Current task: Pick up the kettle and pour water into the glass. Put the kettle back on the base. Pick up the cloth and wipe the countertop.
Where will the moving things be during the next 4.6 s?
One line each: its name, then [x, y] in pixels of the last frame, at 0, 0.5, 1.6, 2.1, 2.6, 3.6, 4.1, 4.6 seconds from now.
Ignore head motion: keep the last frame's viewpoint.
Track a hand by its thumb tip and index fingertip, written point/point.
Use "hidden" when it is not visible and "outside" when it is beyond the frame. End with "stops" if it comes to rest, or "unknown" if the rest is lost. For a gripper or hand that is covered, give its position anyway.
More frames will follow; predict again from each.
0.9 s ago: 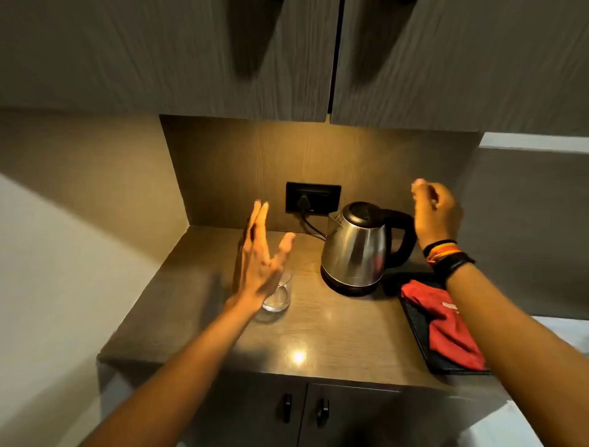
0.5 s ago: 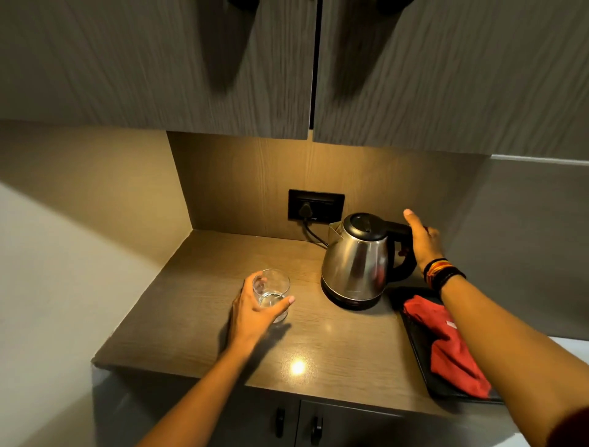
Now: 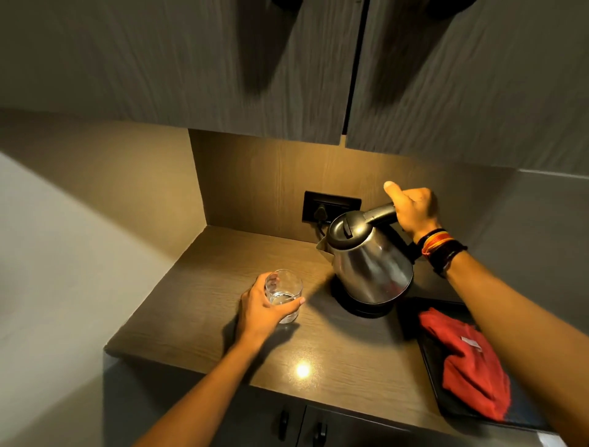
steel electric kettle: [368, 259] [358, 263] [363, 254] [360, 255] [352, 267] [375, 265] stops
clear drinking glass: [284, 294] [281, 294] [276, 299] [276, 300] [276, 301] [281, 298] [280, 296] [261, 271]
red cloth: [469, 361] [469, 361] [469, 361] [469, 361] [469, 361] [469, 361] [458, 343] [342, 354]
left hand: [306, 302]/[277, 277] [304, 303]/[277, 274] [299, 305]/[270, 278] [299, 304]/[270, 280] [298, 306]/[269, 280] [297, 310]/[271, 282] [296, 304]/[271, 278] [283, 278]/[255, 248]
right hand: [386, 184]/[404, 213] [349, 182]/[377, 212] [330, 176]/[362, 201] [327, 174]/[359, 201] [355, 181]/[378, 213] [430, 216]/[425, 235] [447, 354]/[448, 330] [334, 342]/[351, 311]

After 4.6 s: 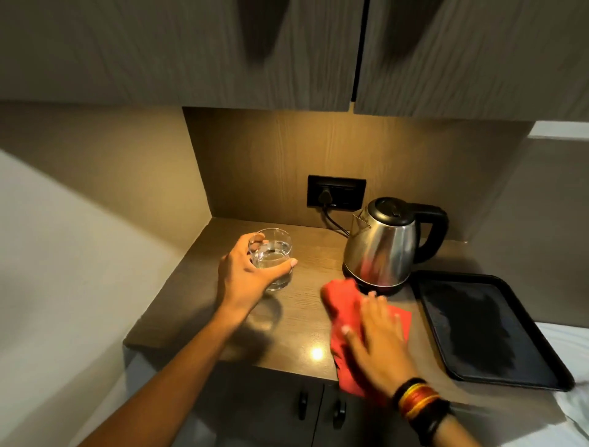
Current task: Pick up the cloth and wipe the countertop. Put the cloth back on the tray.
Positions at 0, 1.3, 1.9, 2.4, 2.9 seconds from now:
clear drinking glass: [271, 256] [248, 251] [259, 242] [286, 254] [304, 274]
red cloth: [357, 332] [315, 236] [265, 307] [303, 321] [508, 326]
left hand: [294, 262]/[264, 234] [272, 260]/[243, 233] [283, 250]/[254, 225] [309, 261]/[281, 235] [326, 279]/[298, 252]
right hand: [348, 322]/[362, 291] [298, 239]/[328, 230] [243, 339]/[240, 306] [287, 352]/[277, 315] [454, 297]/[448, 304]

